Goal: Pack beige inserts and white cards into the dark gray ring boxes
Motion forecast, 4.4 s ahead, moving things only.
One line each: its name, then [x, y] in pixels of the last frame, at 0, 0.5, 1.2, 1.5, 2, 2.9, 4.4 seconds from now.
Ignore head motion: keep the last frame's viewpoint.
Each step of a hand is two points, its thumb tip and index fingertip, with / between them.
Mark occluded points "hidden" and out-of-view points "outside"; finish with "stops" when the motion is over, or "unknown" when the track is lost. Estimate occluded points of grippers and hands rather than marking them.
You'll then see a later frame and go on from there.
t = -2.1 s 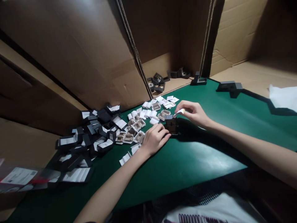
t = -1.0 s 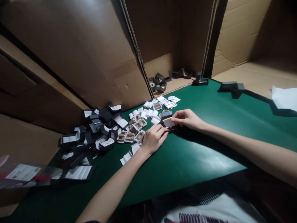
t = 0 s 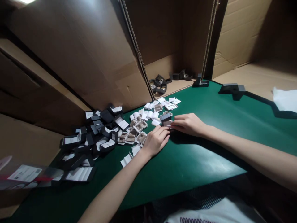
right hand: [173, 125]/[174, 127] [172, 121]/[172, 125] [170, 127]/[170, 130] stops

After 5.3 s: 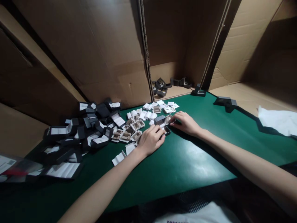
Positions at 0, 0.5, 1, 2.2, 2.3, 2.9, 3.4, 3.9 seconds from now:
white and beige ring insert: [169, 119] [177, 117] [181, 115] [173, 121] [172, 122] [166, 127] [165, 129] [164, 128]
left hand: [164, 136]/[164, 135] [163, 135]/[163, 135] [163, 135]/[164, 134] [162, 134]/[164, 131] [161, 133]/[163, 133] [161, 133]/[162, 135] [159, 132]/[164, 128] [165, 134]/[162, 131]
right hand: [172, 123]/[171, 122] [179, 115]/[180, 110] [181, 118]/[178, 111] [178, 126]/[175, 121] [177, 127]/[174, 123] [170, 131]/[166, 129] [172, 128]/[165, 128] [171, 126]/[165, 126]

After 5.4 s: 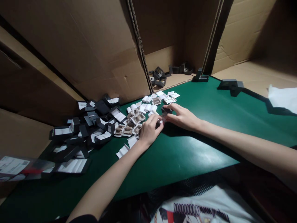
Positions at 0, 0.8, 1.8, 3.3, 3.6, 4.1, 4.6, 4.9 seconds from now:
dark gray ring box: [232, 84] [232, 84] [232, 84] [191, 89] stops
left hand: [161, 123]/[162, 122] [165, 124]/[164, 125] [164, 125]/[167, 122] [160, 126]/[169, 118] [154, 121]/[159, 112] [155, 121]/[156, 114] [154, 119]/[156, 115] [141, 109]/[146, 104]
right hand: [167, 118]/[165, 118] [168, 120]/[168, 122] [173, 116]/[166, 118] [193, 95]/[190, 91] [175, 112]/[170, 109] [177, 111]/[173, 110] [170, 124]/[166, 122] [172, 121]/[171, 122]

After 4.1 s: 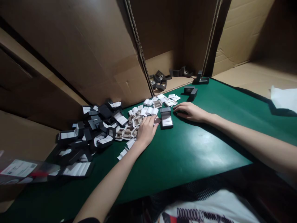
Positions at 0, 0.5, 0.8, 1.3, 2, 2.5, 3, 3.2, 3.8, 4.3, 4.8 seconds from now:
dark gray ring box: [166, 118] [166, 118] [167, 118] [167, 118] [167, 118] [166, 118] [167, 118] [167, 118] [171, 120] [169, 119] [173, 121]
white and beige ring insert: [167, 122] [167, 122] [169, 121] [169, 122] [169, 122] [168, 122] [168, 122] [168, 122] [172, 123] [170, 122] [175, 124]
white folded card: hidden hidden hidden hidden [134, 112] [140, 110] [139, 112] [139, 110] [169, 113] [172, 111] [180, 103]
left hand: [157, 124]/[157, 117] [155, 122]/[158, 118] [143, 112]/[147, 107] [145, 121]/[142, 114] [134, 112]/[136, 110] [142, 112]/[142, 107] [138, 117]/[142, 112] [139, 112]/[140, 112] [170, 117]/[170, 108] [163, 115]/[166, 111] [167, 117]/[167, 115]
right hand: [178, 114]/[174, 113] [172, 127]/[168, 124] [173, 124]/[172, 125] [173, 124]/[171, 125] [173, 124]/[171, 126] [172, 124]/[169, 125] [173, 127]/[171, 126] [173, 126]/[172, 126] [175, 117]/[172, 112] [177, 109]/[174, 103] [183, 108]/[178, 96]

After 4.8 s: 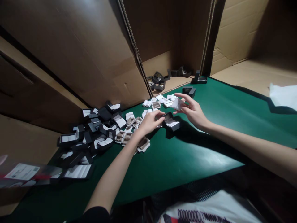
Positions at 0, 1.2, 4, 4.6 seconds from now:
dark gray ring box: [188, 92] [188, 92] [188, 93] [184, 96]
white folded card: [177, 104] [171, 119] hidden hidden
left hand: [165, 118]/[165, 116] [168, 120]/[169, 118] [91, 106]/[89, 98] [151, 120]/[155, 111]
right hand: [180, 109]/[175, 97] [170, 119]/[169, 115] [189, 99]/[188, 93] [190, 103]/[188, 100]

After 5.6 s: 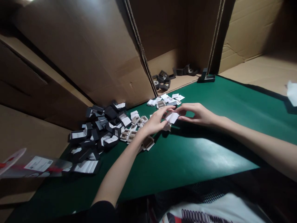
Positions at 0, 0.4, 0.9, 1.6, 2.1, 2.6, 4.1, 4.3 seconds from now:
white card: [167, 127] [167, 127] [166, 127] [171, 123] [172, 118] [171, 116] [173, 116] hidden
white and beige ring insert: [172, 117] [174, 117] [190, 99] [191, 104] stops
left hand: [166, 121]/[176, 108] [169, 121]/[178, 106] [170, 131]/[171, 120] [171, 120]/[174, 117] [172, 120]/[174, 113] [170, 115]/[168, 107] [172, 125]/[173, 125] [171, 125]/[173, 126]
right hand: [180, 118]/[175, 115] [180, 120]/[175, 114] [193, 102]/[194, 99] [177, 119]/[177, 117] [178, 118]/[182, 118] [178, 120]/[177, 121] [182, 117]/[175, 120] [182, 118]/[174, 121]

